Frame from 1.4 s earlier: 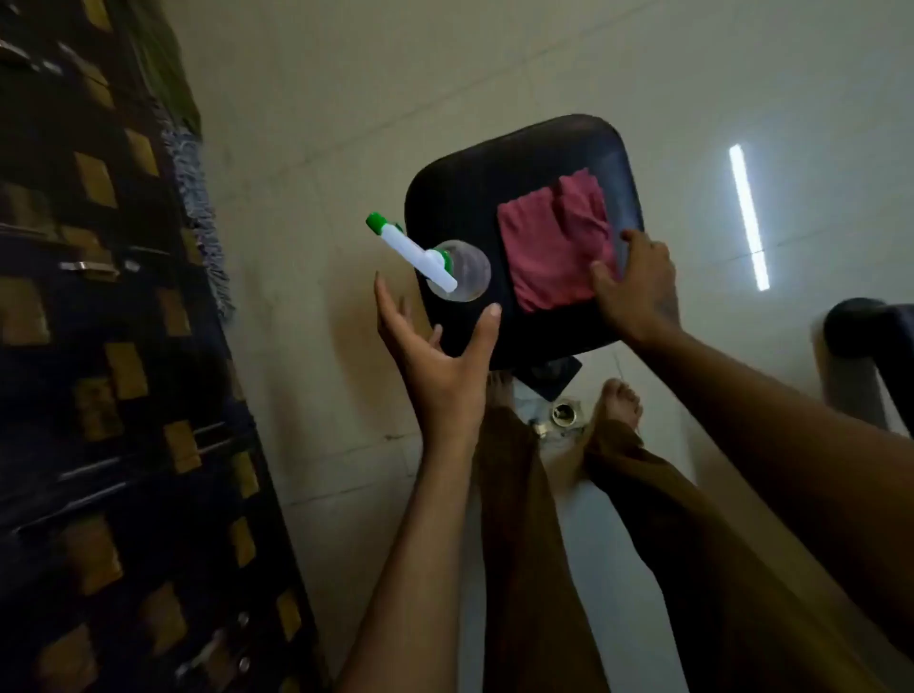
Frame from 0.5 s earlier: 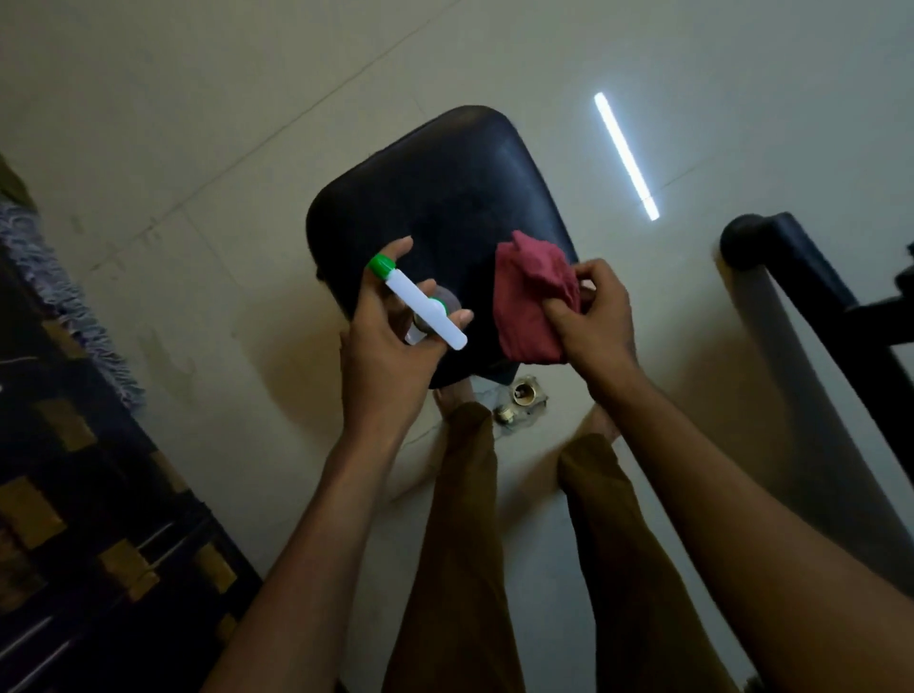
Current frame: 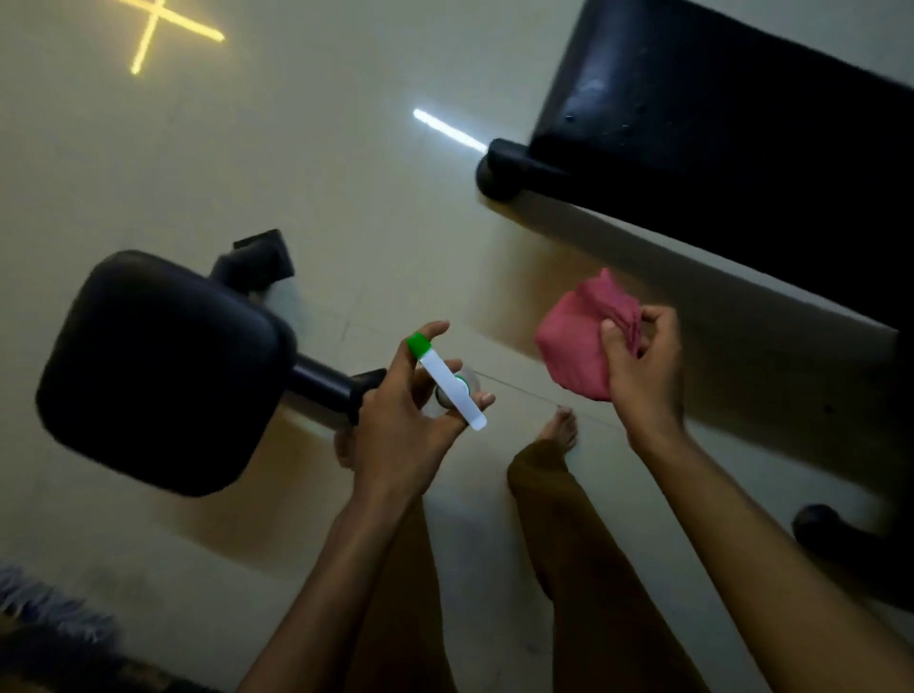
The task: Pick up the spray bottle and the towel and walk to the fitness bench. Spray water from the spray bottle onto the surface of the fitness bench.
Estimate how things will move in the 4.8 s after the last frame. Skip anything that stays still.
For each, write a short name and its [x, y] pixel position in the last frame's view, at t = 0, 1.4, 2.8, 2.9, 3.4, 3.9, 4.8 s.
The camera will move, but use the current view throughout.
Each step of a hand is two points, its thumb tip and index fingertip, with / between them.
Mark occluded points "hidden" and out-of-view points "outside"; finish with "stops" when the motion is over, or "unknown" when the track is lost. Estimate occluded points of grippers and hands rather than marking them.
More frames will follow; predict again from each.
clear spray bottle with white and green trigger: [454, 389] outside outside outside [913, 129] outside outside
pink towel: [586, 336] outside outside stops
left hand: [493, 410]/[448, 324] outside [718, 186]/[685, 130] [710, 191]/[683, 130] [679, 168]/[634, 108] [679, 168]/[632, 105] [736, 130]/[705, 82]
right hand: [613, 316]/[627, 307] outside [881, 135]/[894, 137] [860, 145]/[883, 148] [822, 126]/[840, 130] [831, 106]/[872, 113] [883, 182]/[907, 186]

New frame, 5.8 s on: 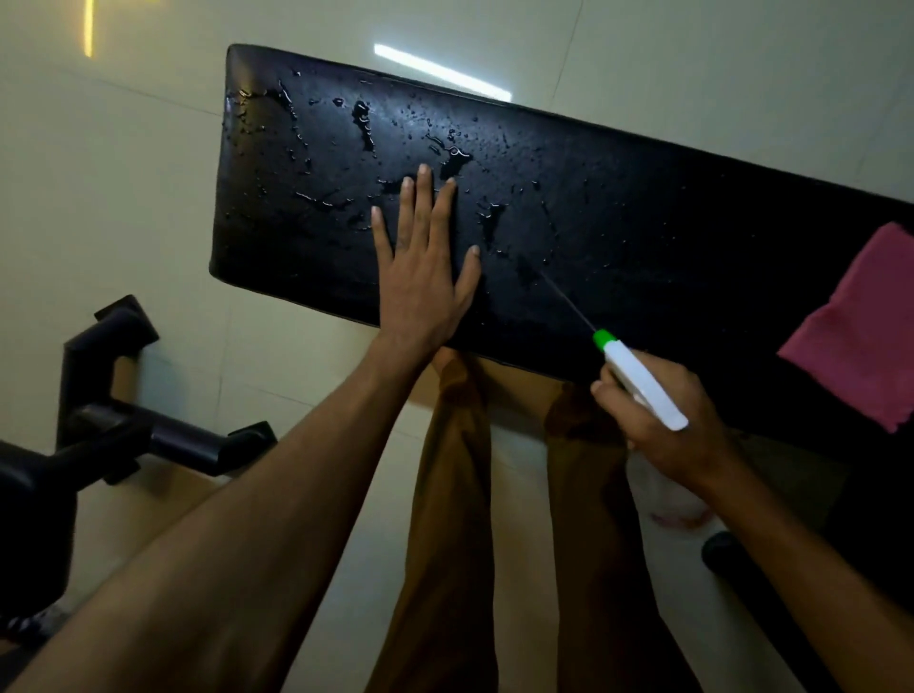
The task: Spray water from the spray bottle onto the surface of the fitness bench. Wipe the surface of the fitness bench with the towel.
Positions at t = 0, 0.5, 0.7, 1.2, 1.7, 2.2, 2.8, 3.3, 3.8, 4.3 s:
clear spray bottle with white and green trigger: [657, 433] [700, 466] [704, 506] [756, 489] [775, 539] outside outside outside stops
pink towel: [864, 329] [864, 329] [864, 329] [864, 329] [864, 329] [864, 329] [864, 329] [853, 322] [871, 312] [698, 272]
left hand: [471, 246]/[440, 182] [537, 271]/[511, 198] [561, 295]/[542, 221] [618, 326]/[611, 238] [652, 346]/[660, 253] [725, 341]/[773, 253] [742, 342]/[778, 261] [899, 335]/[875, 281] outside [577, 249]/[560, 192]
right hand: [593, 385]/[617, 405] [660, 416]/[673, 430] [663, 459]/[688, 480] [769, 437]/[781, 458] [803, 490]/[814, 508] outside outside outside [899, 407]/outside [663, 305]/[715, 233]

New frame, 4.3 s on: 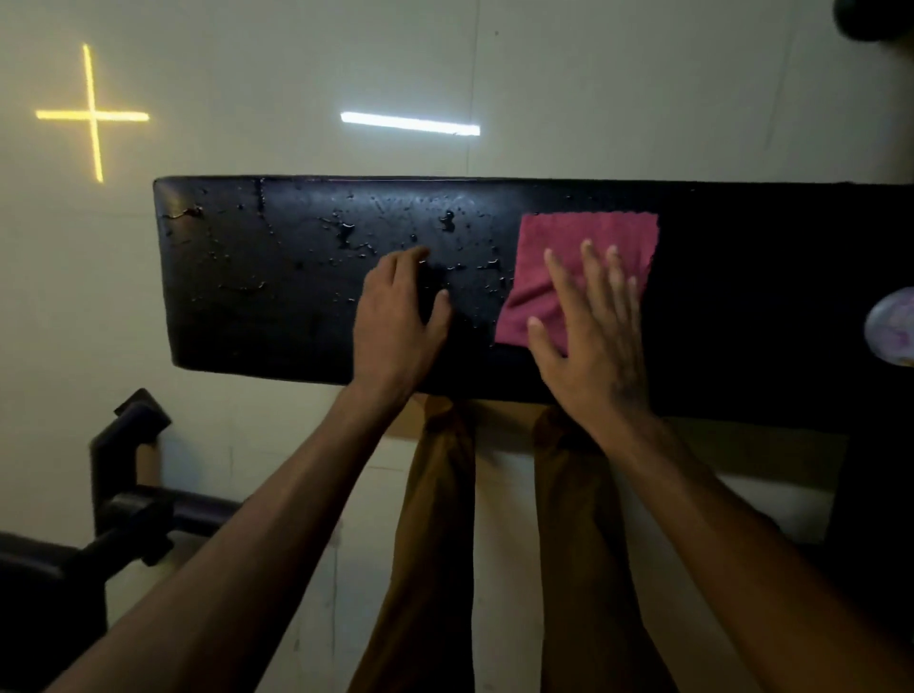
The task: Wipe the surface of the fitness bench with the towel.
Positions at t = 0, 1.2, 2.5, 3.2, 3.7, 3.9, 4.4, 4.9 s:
pink towel: [577, 280] [489, 292] [503, 219] [451, 205] [325, 198] [280, 201] [177, 263] [193, 268]
left hand: [445, 288]/[422, 243] [375, 307]/[355, 254] [326, 294]/[295, 243] [293, 294]/[258, 240] [234, 316]/[184, 263] [228, 329]/[179, 284] [111, 311]/[95, 279] [217, 274]/[178, 238]
right hand: [527, 320]/[555, 251] [441, 325]/[442, 272] [461, 220]/[482, 171] [384, 167]/[402, 179] [284, 199]/[293, 158] [217, 197]/[228, 155] [157, 317]/[139, 275] [320, 284]/[306, 225]

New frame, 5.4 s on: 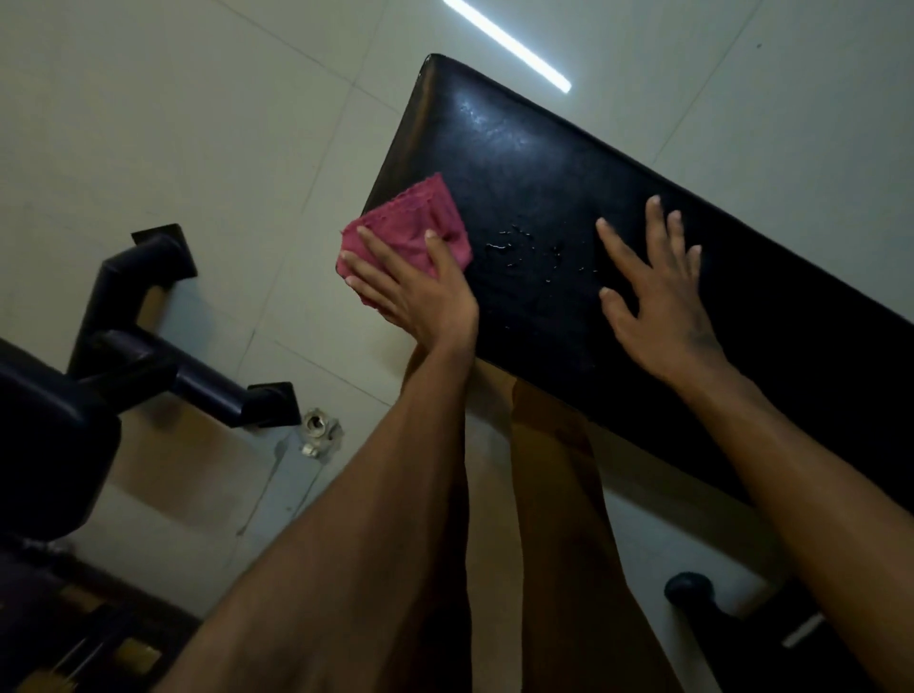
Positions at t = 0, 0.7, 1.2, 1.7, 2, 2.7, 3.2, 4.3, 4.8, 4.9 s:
pink towel: [406, 240] [392, 242] [432, 287] [453, 284] [534, 327] [657, 366] [517, 244] [617, 385] [732, 449] [710, 431]
left hand: [430, 233]/[362, 234] [387, 246]/[334, 264] [392, 313]/[345, 289] [426, 229]/[448, 178] [427, 227]/[450, 175] [429, 231]/[455, 174] [424, 213]/[424, 153] [490, 267]/[511, 196] [535, 289]/[549, 212] [538, 292]/[548, 212]
right hand: [608, 290]/[607, 219] [637, 296]/[628, 230] [613, 296]/[614, 229] [439, 334]/[414, 277] [507, 377]/[497, 311] [617, 363]/[674, 322] [452, 256]/[488, 197] [610, 369]/[653, 385] [750, 455]/[785, 478] unknown

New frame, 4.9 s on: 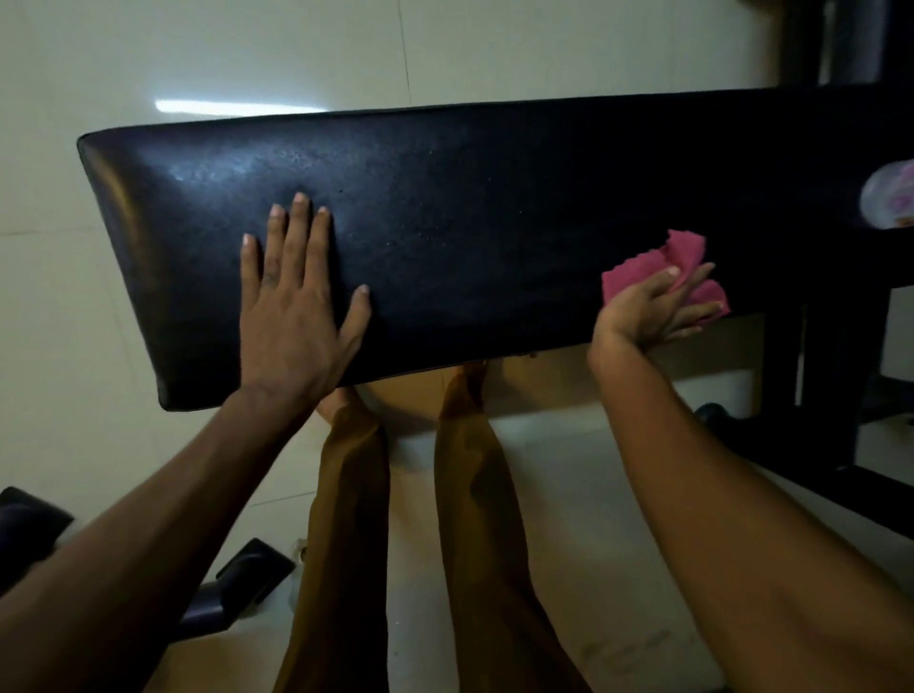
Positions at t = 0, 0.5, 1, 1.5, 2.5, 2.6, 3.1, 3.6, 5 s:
pink towel: [602, 289] [457, 286] [421, 172] [435, 198] [645, 161] [626, 174] [658, 258] [734, 221] [699, 304]
left hand: [363, 282]/[311, 205] [352, 287]/[310, 206] [353, 283]/[307, 204] [346, 281]/[310, 202] [524, 281]/[510, 208] [532, 276]/[519, 204] [531, 274]/[519, 203] [542, 276]/[519, 206] [624, 236]/[598, 165]

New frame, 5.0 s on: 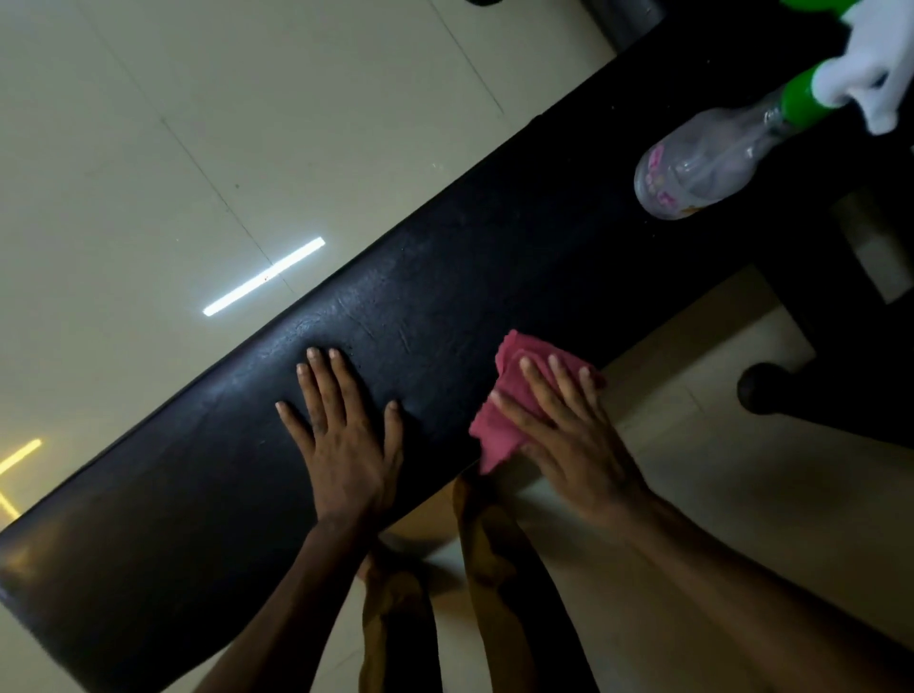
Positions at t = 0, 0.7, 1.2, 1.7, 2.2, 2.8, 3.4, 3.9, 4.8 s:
pink towel: [531, 396] [616, 305] [476, 334] [306, 419] [251, 462] [238, 518] [384, 458] [427, 251] [565, 348]
left hand: [390, 401]/[329, 356] [390, 402]/[332, 354] [391, 424]/[332, 359] [218, 531]/[155, 494] [205, 544]/[144, 505] [129, 603]/[57, 584] [212, 571]/[161, 523] [316, 478]/[289, 415] [444, 449]/[383, 401]
right hand: [515, 435]/[497, 386] [607, 304]/[632, 266] [443, 354]/[437, 304] [296, 465]/[277, 419] [249, 514]/[219, 471] [260, 554]/[190, 545] [400, 494]/[353, 457] [406, 271]/[394, 222] [523, 379]/[529, 326]

